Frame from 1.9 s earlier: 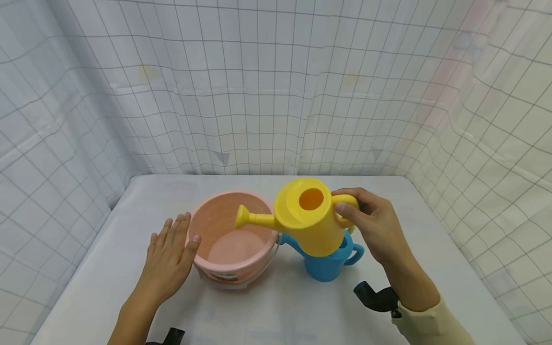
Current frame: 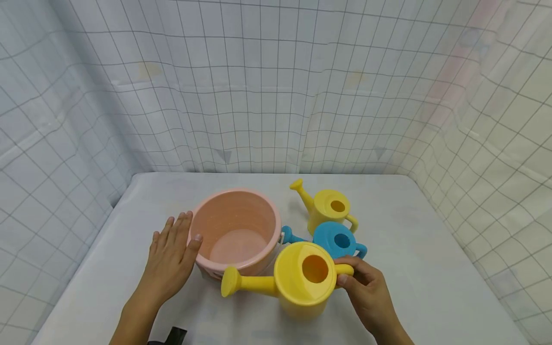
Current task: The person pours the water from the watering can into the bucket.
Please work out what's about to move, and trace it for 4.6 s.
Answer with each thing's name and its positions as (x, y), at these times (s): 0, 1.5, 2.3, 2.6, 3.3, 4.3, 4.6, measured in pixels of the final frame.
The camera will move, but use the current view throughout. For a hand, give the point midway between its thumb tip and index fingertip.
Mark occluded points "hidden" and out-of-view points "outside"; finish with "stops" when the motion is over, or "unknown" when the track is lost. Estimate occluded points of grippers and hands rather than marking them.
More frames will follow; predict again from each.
yellow watering can: (303, 278) (283, 309) (277, 314) stops
right hand: (326, 267) (301, 294) (297, 301) (301, 296) (319, 276) (352, 255) (358, 250)

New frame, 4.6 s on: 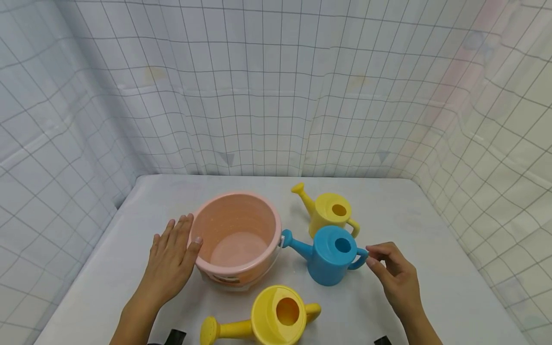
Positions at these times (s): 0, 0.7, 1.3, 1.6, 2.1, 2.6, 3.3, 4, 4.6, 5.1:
blue watering can: (330, 254) (330, 254) (330, 254) (330, 254) (330, 254) (330, 254) (330, 254) (330, 254) (332, 252) (342, 245)
right hand: (358, 254) (355, 247) (350, 247) (348, 249) (346, 249) (344, 250) (343, 251) (343, 250) (348, 248) (359, 242)

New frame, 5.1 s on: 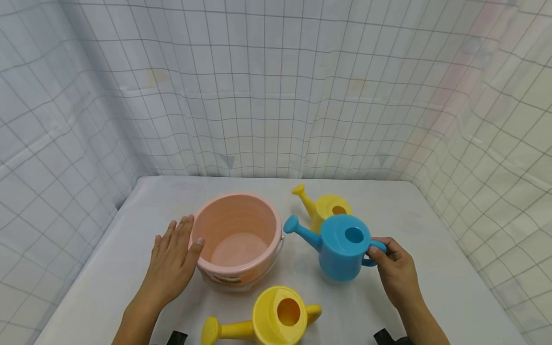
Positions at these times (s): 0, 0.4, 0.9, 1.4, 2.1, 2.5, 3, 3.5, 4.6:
blue watering can: (342, 246) (346, 243) (346, 235) (342, 229) (334, 224) (328, 222) (323, 219) (320, 217) (316, 209)
right hand: (359, 244) (363, 241) (365, 232) (361, 224) (353, 217) (348, 213) (341, 207) (336, 203) (322, 191)

